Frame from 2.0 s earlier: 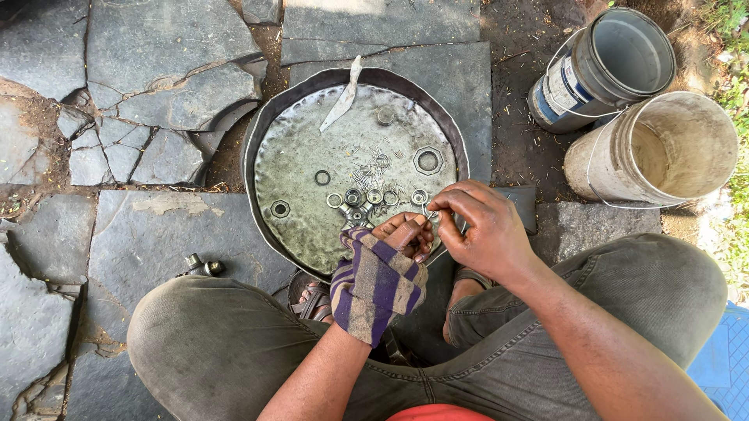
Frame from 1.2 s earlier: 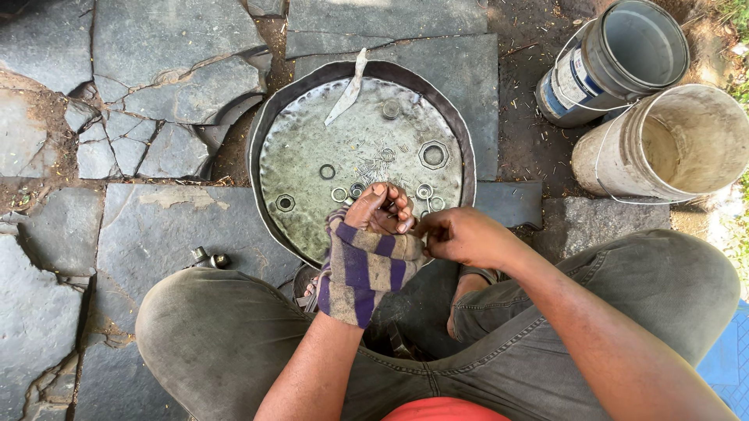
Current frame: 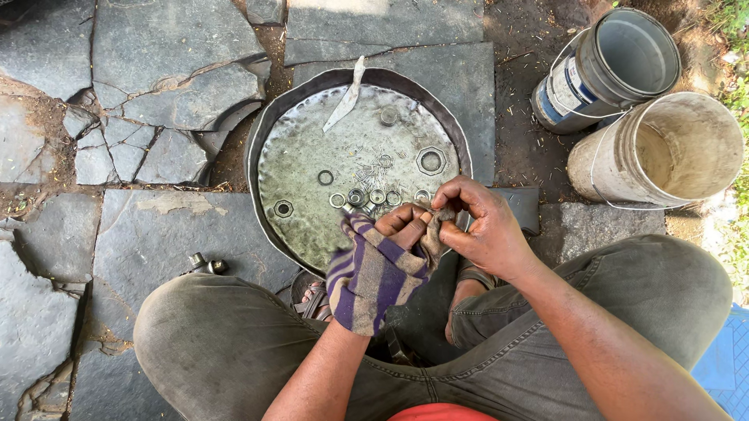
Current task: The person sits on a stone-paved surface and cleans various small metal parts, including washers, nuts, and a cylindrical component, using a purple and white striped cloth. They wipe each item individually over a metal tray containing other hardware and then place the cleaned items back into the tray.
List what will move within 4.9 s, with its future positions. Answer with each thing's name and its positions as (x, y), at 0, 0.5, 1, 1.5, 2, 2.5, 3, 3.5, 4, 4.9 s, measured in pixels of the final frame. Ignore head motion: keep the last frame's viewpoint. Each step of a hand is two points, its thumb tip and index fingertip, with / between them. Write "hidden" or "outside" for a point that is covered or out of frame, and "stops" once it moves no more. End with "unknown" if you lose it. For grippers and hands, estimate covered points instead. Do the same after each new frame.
left hand: (429, 221)/(434, 228) (427, 224)/(430, 227) (420, 222)/(426, 223) (422, 223)/(425, 224) (412, 218)/(414, 220) (420, 221)/(422, 221) (423, 222)/(429, 221) (425, 221)/(426, 217) (419, 220)/(423, 222) (416, 218)/(420, 219)
right hand: (446, 223)/(440, 206) (443, 217)/(436, 202) (441, 221)/(435, 204) (444, 225)/(436, 210) (451, 226)/(443, 212) (441, 221)/(433, 209) (447, 222)/(439, 212) (453, 220)/(445, 209) (441, 226)/(435, 209) (441, 235)/(433, 221)

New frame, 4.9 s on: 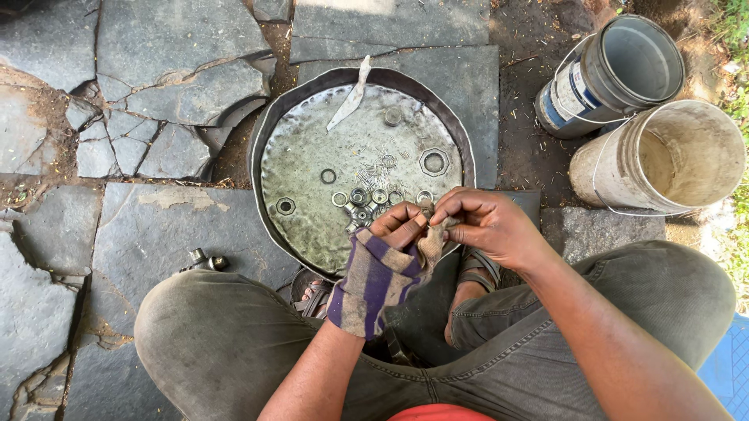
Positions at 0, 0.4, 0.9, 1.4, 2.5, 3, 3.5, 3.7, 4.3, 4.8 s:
purple striped cloth: (377, 278) (371, 273) (387, 277) (375, 259) (396, 233) (374, 247) (393, 242) (405, 257) (406, 247) (399, 240)
small thin metal pin: hidden hidden (431, 214) hidden hidden (390, 263) (429, 233) (443, 222) hidden hidden
left hand: (420, 218)/(424, 220) (421, 214)/(423, 214) (437, 223)/(441, 227) (400, 202)/(408, 204) (397, 220)/(399, 218) (411, 201)/(407, 200) (436, 220)/(432, 199) (428, 191)/(436, 205) (421, 184)/(437, 198) (406, 167)/(424, 183)
right hand: (445, 236)/(437, 222) (444, 227)/(437, 209) (443, 211)/(444, 204) (438, 224)/(438, 215) outside (397, 265)/(398, 256) (439, 230)/(441, 224) (449, 224)/(452, 218) (435, 243)/(432, 234) (411, 263)/(409, 221)

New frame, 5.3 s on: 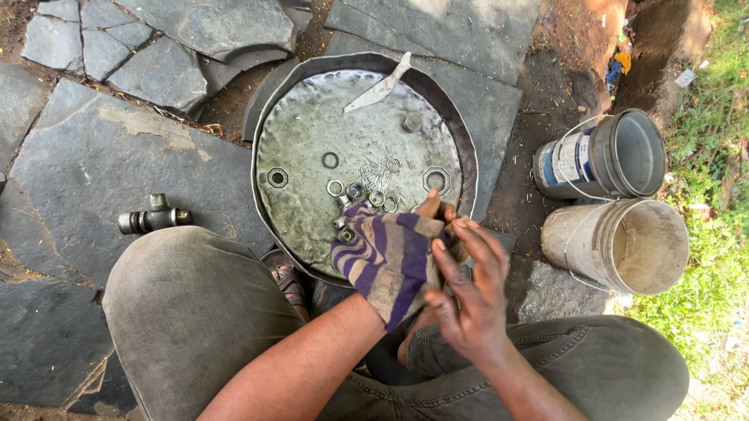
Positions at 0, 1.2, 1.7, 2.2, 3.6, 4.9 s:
purple striped cloth: (389, 260) (400, 270) (402, 270) (405, 277) (392, 256) (399, 267)
left hand: (433, 187)/(447, 215) (455, 219)/(462, 239) (454, 221)/(462, 240) (455, 234)/(465, 244) (437, 192)/(469, 208) (444, 199)/(492, 205)
right hand: (419, 290)/(431, 243) (455, 269)/(457, 254) (477, 264)/(472, 248) (486, 252)/(481, 241) (453, 268)/(464, 253) (478, 238)/(485, 230)

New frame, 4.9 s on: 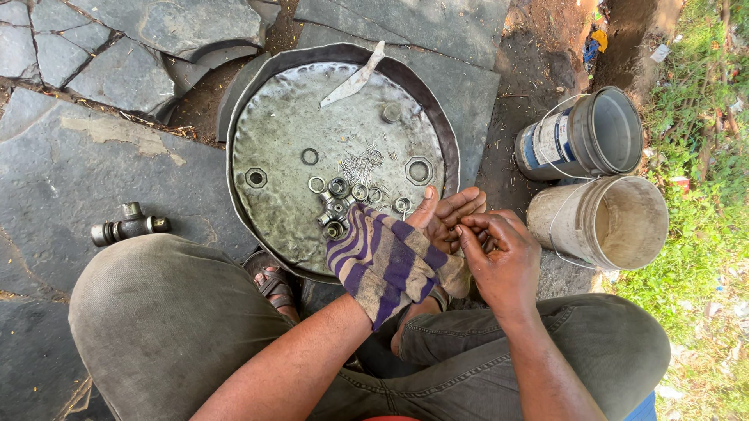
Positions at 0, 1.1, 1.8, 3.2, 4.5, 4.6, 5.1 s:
purple striped cloth: (384, 262) (383, 252) (370, 249) (378, 254) (380, 256) stops
left hand: (426, 191)/(474, 195) (435, 211)/(446, 208) (412, 188)/(431, 196) (436, 211)/(446, 207) (440, 224)/(442, 220) (439, 225)/(442, 222) (439, 219)/(447, 216)
right hand: (461, 229)/(468, 220) (436, 247)/(434, 237) (425, 270)/(422, 260) (431, 266)/(429, 244) (431, 272)/(434, 260) (431, 272)/(433, 259) (444, 253)/(440, 246)

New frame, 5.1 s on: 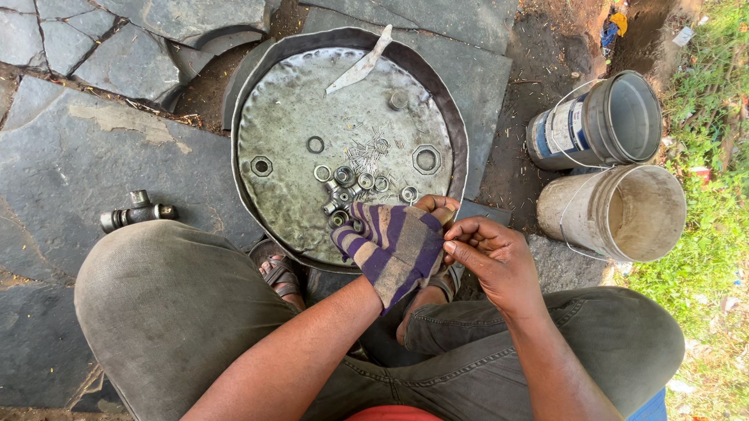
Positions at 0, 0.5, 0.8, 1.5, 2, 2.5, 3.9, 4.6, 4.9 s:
purple striped cloth: (392, 248) (392, 245) (388, 243) (374, 229) (386, 242) (389, 242) (383, 248) (381, 246) (381, 241)
left hand: (448, 210)/(456, 206) (447, 208)/(454, 203) (442, 201)/(451, 196) (420, 163)/(436, 170) (432, 183)/(445, 187) (435, 185)/(448, 189) (435, 197)/(447, 199) (429, 185)/(448, 196) (409, 172)/(432, 186)
right hand: (452, 245)/(448, 238) (452, 238)/(452, 230) (441, 249)/(440, 239) (463, 244)/(460, 236) (436, 254)/(434, 245) (443, 251)/(447, 243) (433, 240)/(438, 232) (435, 241)/(440, 232) (416, 259)/(417, 243)

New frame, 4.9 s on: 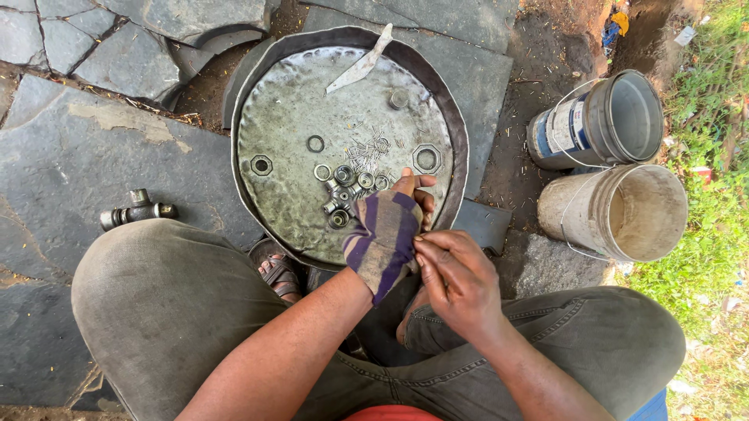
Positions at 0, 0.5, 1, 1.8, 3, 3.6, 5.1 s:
left hand: (410, 170)/(433, 184) (382, 158)/(424, 173) (405, 174)/(438, 192) (419, 174)/(450, 195) (425, 177)/(453, 199) (435, 184)/(460, 206) (413, 158)/(447, 179)
right hand: (417, 257)/(418, 241) (400, 271)/(404, 231) (418, 257)/(424, 242) (423, 253)/(428, 243) (430, 250)/(431, 240) (430, 255)/(437, 252) (460, 235)/(437, 214)

